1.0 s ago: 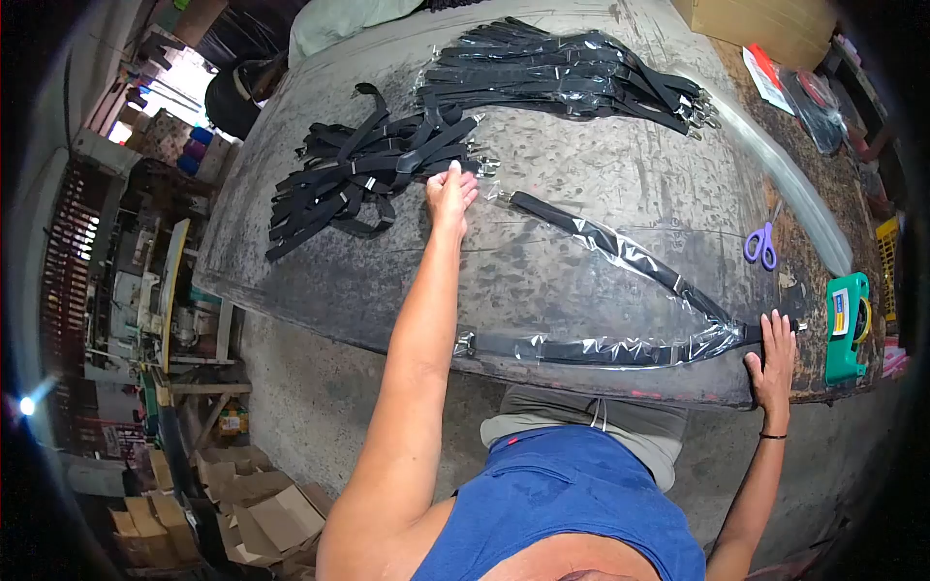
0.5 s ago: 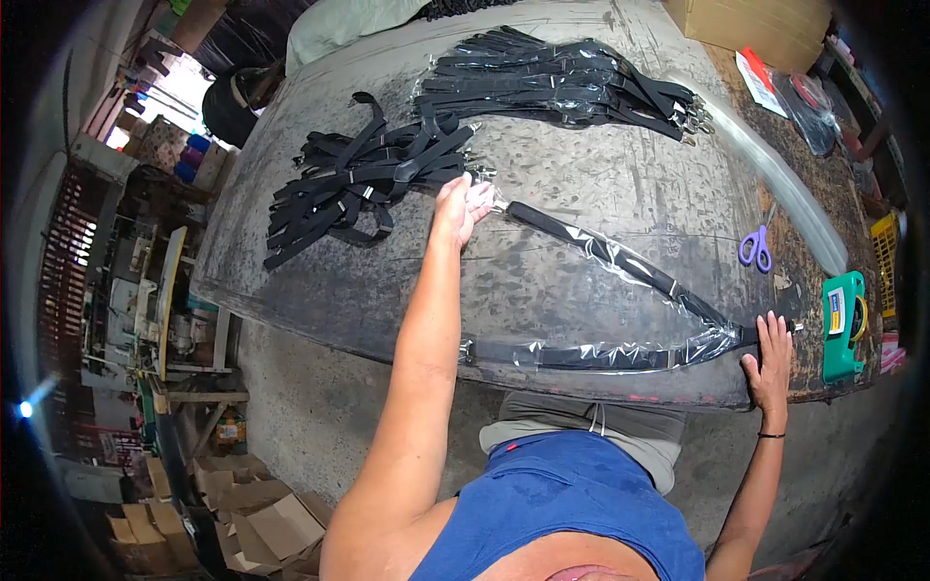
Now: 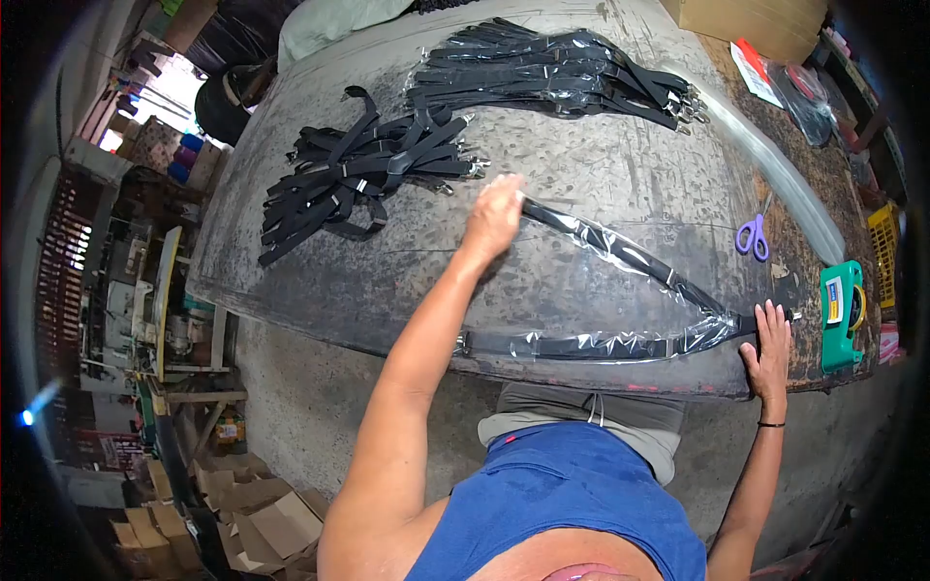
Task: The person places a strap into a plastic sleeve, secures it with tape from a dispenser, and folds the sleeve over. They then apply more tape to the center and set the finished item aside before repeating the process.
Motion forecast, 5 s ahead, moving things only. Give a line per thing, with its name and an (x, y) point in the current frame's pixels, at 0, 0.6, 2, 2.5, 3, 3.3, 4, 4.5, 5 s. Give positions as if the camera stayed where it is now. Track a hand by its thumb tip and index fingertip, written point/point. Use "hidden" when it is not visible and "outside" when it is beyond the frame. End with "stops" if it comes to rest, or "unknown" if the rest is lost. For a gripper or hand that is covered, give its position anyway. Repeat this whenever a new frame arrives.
clear plastic sleeve on black suspender strap: (622, 250) (631, 256) (636, 258) (641, 260) (644, 263) (656, 275) (654, 271) stops
left hand: (522, 194)/(518, 175) (558, 253)/(550, 208) (559, 258)/(554, 214) (559, 258)/(555, 212) (559, 258)/(555, 212) (556, 255)/(560, 212) (550, 254)/(553, 212) stops

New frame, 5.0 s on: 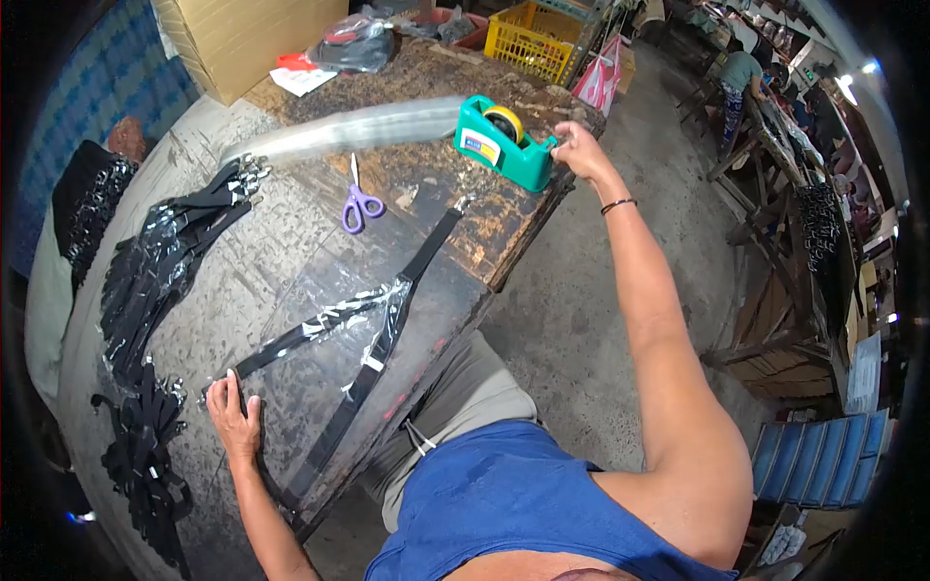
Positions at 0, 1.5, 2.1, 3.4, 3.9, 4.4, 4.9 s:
clear plastic sleeve on black suspender strap: (323, 322) (318, 320) (297, 336) (269, 354) (272, 355) (261, 363) (267, 356)
piece of clear tape: (549, 142) (498, 367) (478, 353) (228, 368) (233, 367) hidden hidden
right hand: (550, 152)/(552, 130) (499, 363)/(505, 366) (481, 353)/(488, 352) (235, 370)/(239, 364) (243, 372)/(247, 364) (209, 362)/(182, 331) (265, 348)/(227, 307)

